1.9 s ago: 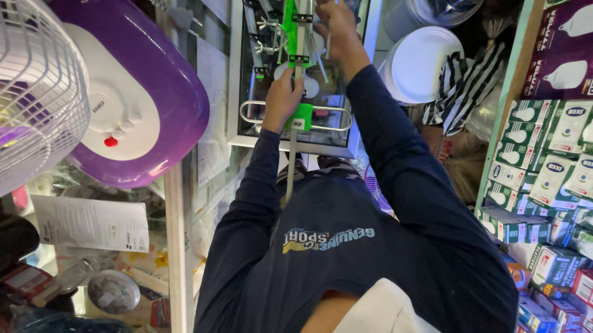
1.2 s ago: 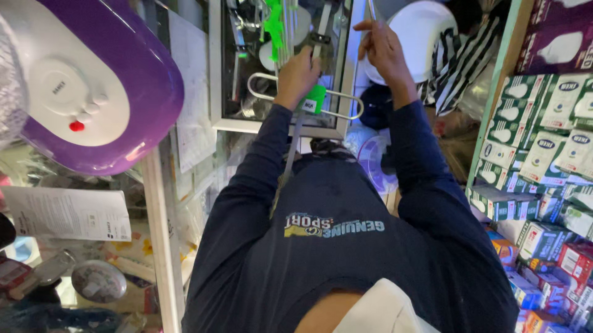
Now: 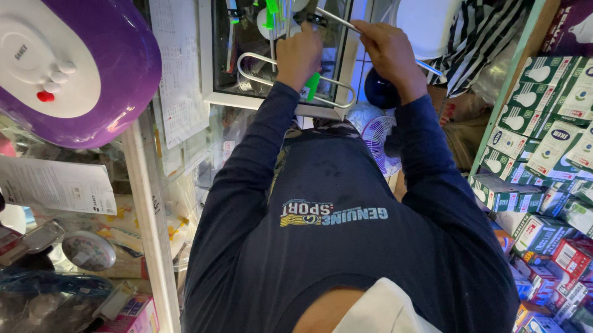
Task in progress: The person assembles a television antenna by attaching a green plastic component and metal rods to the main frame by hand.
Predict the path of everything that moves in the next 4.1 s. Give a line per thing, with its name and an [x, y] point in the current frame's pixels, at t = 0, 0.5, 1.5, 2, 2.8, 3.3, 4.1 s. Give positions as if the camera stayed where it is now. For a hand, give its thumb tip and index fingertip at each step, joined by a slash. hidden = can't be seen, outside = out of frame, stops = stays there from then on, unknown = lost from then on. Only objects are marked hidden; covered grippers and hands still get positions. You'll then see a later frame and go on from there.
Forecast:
straight metal rod: [379, 41] [389, 49] [400, 38] [382, 40] [384, 43] [381, 40] [378, 41]
left hand: [319, 33]/[307, 35] [319, 32]/[309, 36] [319, 29]/[310, 35] [319, 29]/[309, 31] [314, 5]/[311, 13] [312, 3]/[313, 14] [312, 6]/[314, 18]
right hand: [363, 38]/[355, 24] [369, 45]/[358, 31] [363, 33]/[362, 30] [355, 32]/[359, 29] [353, 35]/[365, 32] [349, 31]/[360, 29] [349, 33]/[359, 34]

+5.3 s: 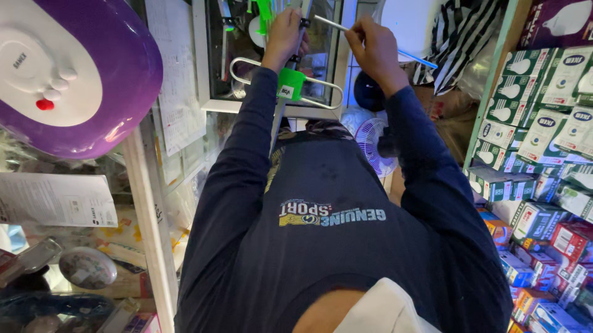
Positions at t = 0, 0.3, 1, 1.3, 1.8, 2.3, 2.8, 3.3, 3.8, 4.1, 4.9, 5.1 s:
straight metal rod: [376, 42] [377, 63] [375, 80] [375, 82] [368, 80] [368, 79] [370, 82] [370, 85] [371, 79] [372, 78] [359, 75] [358, 76]
left hand: [297, 9]/[302, 22] [299, 12]/[305, 24] [302, 14]/[309, 32] [303, 16]/[308, 31] [309, 13]/[309, 26] [308, 38]/[299, 21] [299, 62]/[293, 44] [299, 64]/[292, 43] [319, 94]/[289, 42] [314, 83]/[297, 42] [312, 88]/[298, 46] [320, 96]/[295, 49]
right hand: [347, 32]/[356, 32] [341, 61]/[348, 58] [338, 73]/[339, 72] [334, 76]/[334, 70] [340, 71]/[345, 70] [338, 70]/[343, 68] [339, 80]/[340, 73] [340, 83]/[338, 76] [339, 76]/[341, 71] [340, 76]/[338, 71] [335, 70]/[336, 68] [334, 71]/[334, 67]

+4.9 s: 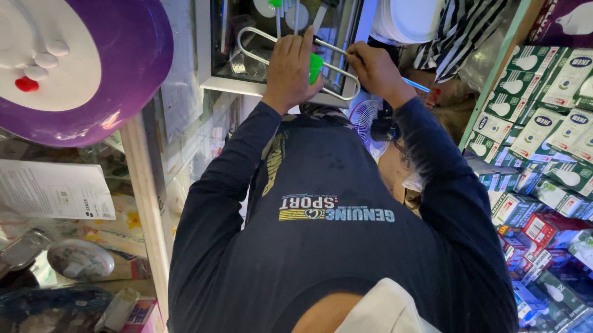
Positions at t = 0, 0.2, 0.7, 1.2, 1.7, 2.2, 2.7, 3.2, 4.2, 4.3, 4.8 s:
straight metal rod: [372, 65] [372, 65] [372, 64] [372, 64] [373, 66] [369, 67] [380, 68] [384, 72] [375, 69] [370, 69] [377, 65]
left hand: [320, 74]/[310, 27] [330, 85]/[308, 31] [288, 83]/[261, 62] [294, 64]/[301, 60] [296, 71]/[306, 59] [297, 71]/[309, 59] [296, 67]/[312, 53] [296, 66]/[312, 53] [303, 71]/[315, 64] stops
right hand: [347, 57]/[348, 54] [346, 58]/[346, 53] [346, 56]/[347, 50] [347, 55]/[347, 52] [350, 59]/[349, 52] [349, 62]/[350, 55] [360, 60]/[361, 54] [354, 60]/[356, 57] [355, 60]/[353, 56] [353, 59]/[350, 56] [365, 60]/[360, 66]

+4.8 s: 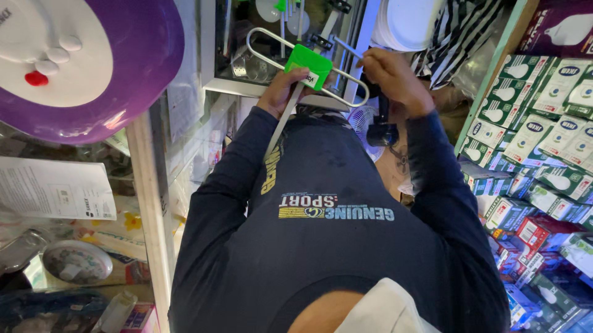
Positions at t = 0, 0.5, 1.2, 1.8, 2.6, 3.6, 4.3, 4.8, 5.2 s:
straight metal rod: [376, 67] [400, 68] [392, 76] [389, 73] [377, 70] [394, 75] [391, 74] [378, 71] [374, 74]
left hand: [305, 70]/[316, 63] [308, 68]/[318, 61] [309, 67]/[318, 48] [313, 70]/[319, 56] [311, 71]/[317, 45] [310, 68]/[321, 58] [313, 71]/[318, 57] [313, 71]/[320, 50] [316, 76]/[318, 47]
right hand: [364, 61]/[360, 67] [365, 62]/[361, 54] [362, 67]/[359, 57] [356, 60]/[356, 57] [350, 58]/[349, 51] [356, 60]/[357, 54] [354, 63]/[352, 53] stops

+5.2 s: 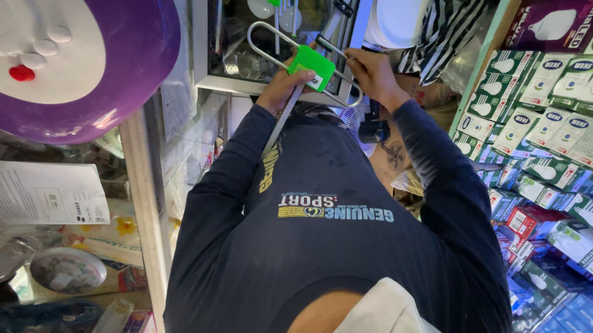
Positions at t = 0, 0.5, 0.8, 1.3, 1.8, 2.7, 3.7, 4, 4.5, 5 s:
straight metal rod: [369, 72] [373, 73] [376, 74] [371, 78] [377, 74] [385, 83] [376, 74] [380, 74] [365, 71] [372, 78]
left hand: [311, 74]/[312, 45] [312, 74]/[315, 46] [314, 73]/[317, 48] [314, 79]/[317, 51] [308, 71]/[320, 62] [305, 67]/[320, 58] [307, 70]/[319, 62] [303, 66]/[317, 59] [299, 70]/[285, 53] [322, 57]/[305, 44]
right hand: [348, 61]/[345, 53] [346, 57]/[337, 47] [342, 55]/[332, 42] [343, 58]/[326, 50] [337, 53]/[334, 51] [352, 64]/[345, 49] [341, 54]/[342, 55] [346, 59]/[343, 49] [339, 60]/[334, 48] [343, 68]/[333, 46]

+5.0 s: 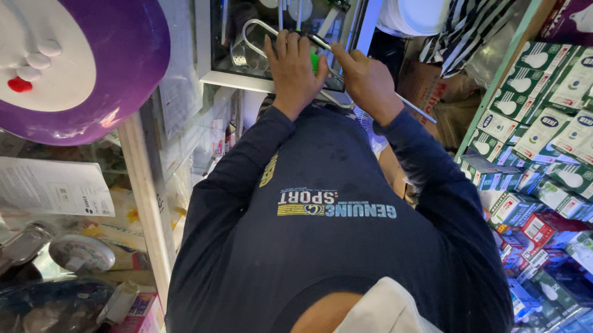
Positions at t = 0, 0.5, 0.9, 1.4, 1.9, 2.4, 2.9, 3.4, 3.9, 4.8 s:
straight metal rod: [374, 79] [374, 80] [373, 83] [368, 80] [363, 78] [363, 74] [352, 62] [333, 48] [327, 45] [331, 43]
left hand: [324, 56]/[307, 43] [323, 54]/[306, 36] [319, 54]/[304, 39] [319, 53]/[307, 43] [308, 51]/[302, 49] [310, 48]/[302, 44] [309, 47]/[302, 45] [314, 47]/[307, 45] [315, 47]/[307, 45] [292, 68]/[280, 53]
right hand: [345, 68]/[335, 46] [345, 69]/[338, 51] [347, 77]/[334, 51] [341, 64]/[342, 56] [344, 70]/[347, 70] [357, 76]/[360, 71] [351, 67]/[354, 66] [334, 54]/[336, 56] [328, 50]/[336, 54] [354, 64]/[356, 54]

